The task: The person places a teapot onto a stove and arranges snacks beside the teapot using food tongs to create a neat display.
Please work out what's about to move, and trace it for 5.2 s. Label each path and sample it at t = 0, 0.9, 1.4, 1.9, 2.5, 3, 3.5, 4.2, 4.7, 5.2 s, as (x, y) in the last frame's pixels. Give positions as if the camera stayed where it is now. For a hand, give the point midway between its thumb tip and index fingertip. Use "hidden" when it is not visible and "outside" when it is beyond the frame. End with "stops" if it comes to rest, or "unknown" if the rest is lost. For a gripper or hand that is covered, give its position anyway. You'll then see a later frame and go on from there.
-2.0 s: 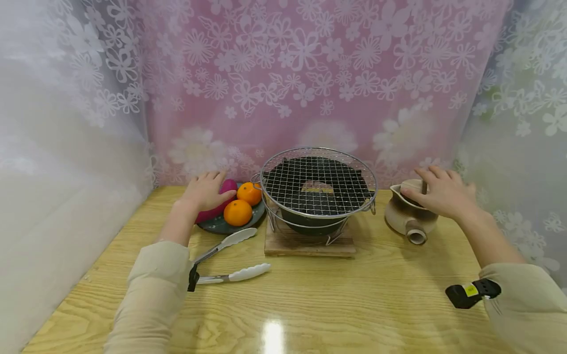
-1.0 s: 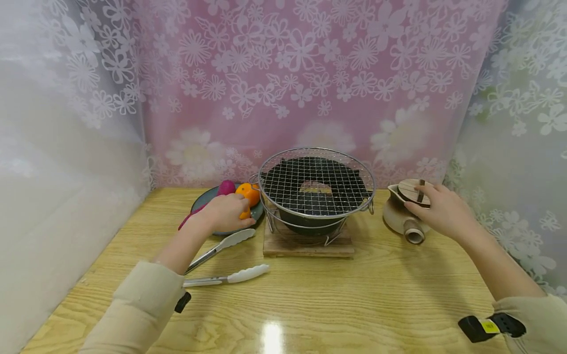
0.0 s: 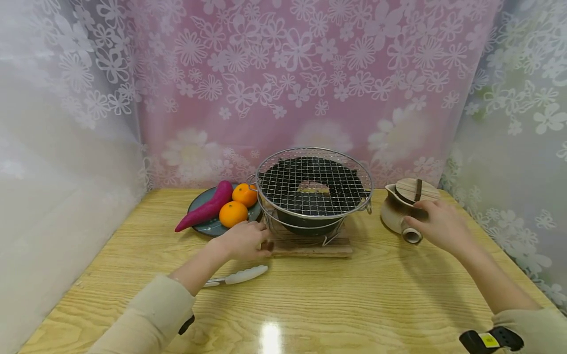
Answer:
right hand: (413, 211) (407, 219) (405, 227) (404, 230) (410, 228) (408, 226) (411, 228) (418, 223) (419, 224) (423, 227)

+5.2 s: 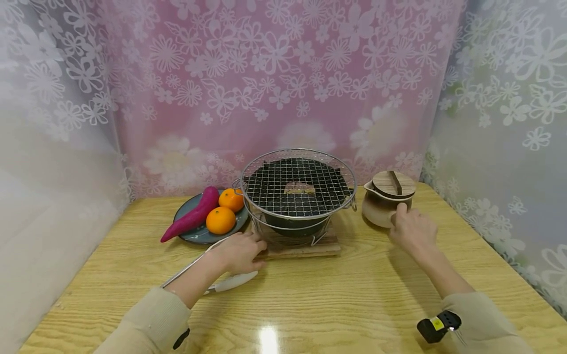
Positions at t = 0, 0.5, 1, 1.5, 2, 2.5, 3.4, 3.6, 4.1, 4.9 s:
ceramic teapot with wooden lid: (388, 200) (392, 191) (393, 179) (392, 174) (390, 168) (388, 158) (380, 145) (375, 142) (357, 139) (333, 146)
right hand: (405, 220) (412, 212) (418, 203) (416, 199) (417, 192) (417, 181) (412, 165) (407, 163) (389, 158) (364, 159)

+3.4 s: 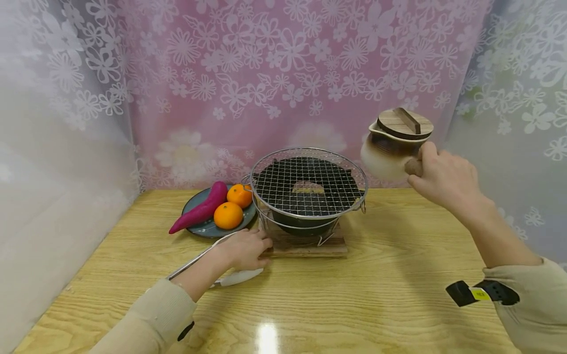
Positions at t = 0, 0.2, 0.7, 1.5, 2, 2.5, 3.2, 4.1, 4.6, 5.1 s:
ceramic teapot with wooden lid: (394, 148) (389, 145) (372, 141) (347, 147) (339, 150) (337, 151) (333, 152) stops
right hand: (427, 170) (422, 167) (404, 161) (378, 162) (370, 163) (367, 165) (364, 165) (362, 168) (361, 173) (379, 178)

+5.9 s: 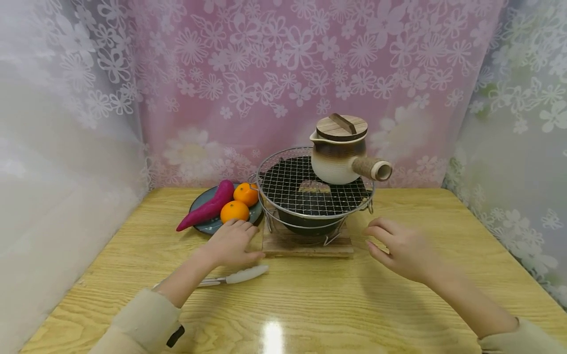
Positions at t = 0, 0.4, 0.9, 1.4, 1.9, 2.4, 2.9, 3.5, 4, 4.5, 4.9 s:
white-tipped metal tongs: (214, 277) (214, 277) (214, 277) (214, 277) (211, 266) (211, 269) (209, 267) (206, 262) (200, 250) (198, 240) (195, 235)
left hand: (267, 242) (252, 247) (235, 257) (234, 258) (233, 260) (233, 260) (231, 260) (226, 253) (217, 240) (215, 229) (213, 225)
right hand: (369, 238) (353, 249) (344, 255) (342, 257) stops

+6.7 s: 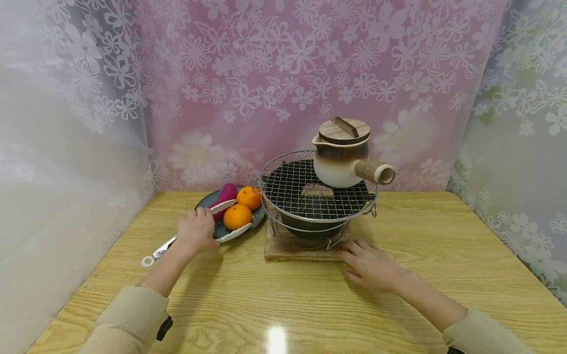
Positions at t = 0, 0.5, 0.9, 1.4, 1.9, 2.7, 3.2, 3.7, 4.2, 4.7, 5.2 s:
white-tipped metal tongs: (198, 235) (200, 236) (199, 235) (197, 235) (194, 231) (188, 223) (187, 216) (185, 207) (185, 201) (186, 196) (187, 194)
orange: (237, 217) (237, 217) (238, 216) (237, 216) (235, 213) (233, 204) (234, 197) (236, 189) (236, 182) (237, 175) (239, 174)
left hand: (219, 229) (219, 230) (219, 230) (217, 229) (215, 226) (210, 218) (209, 210) (207, 202) (207, 194) (208, 191) (210, 189)

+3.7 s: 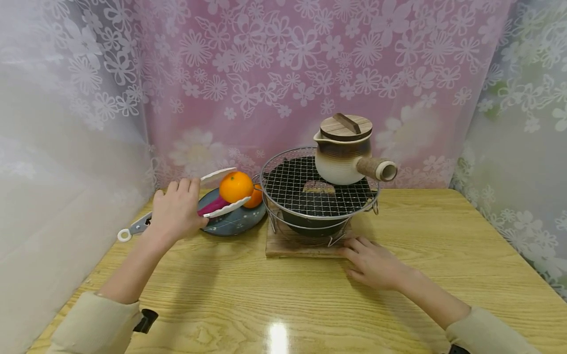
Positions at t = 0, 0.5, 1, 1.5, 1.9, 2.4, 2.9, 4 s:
white-tipped metal tongs: (186, 205) (186, 198) (186, 193) (188, 191) (195, 189) (205, 189) (216, 191) (245, 189)
orange: (237, 187) (237, 179) (238, 172) (240, 171) (247, 171) (260, 171) (272, 175) (302, 176)
left hand: (208, 200) (208, 192) (208, 189) (211, 187) (217, 184) (227, 183) (238, 184) (266, 182)

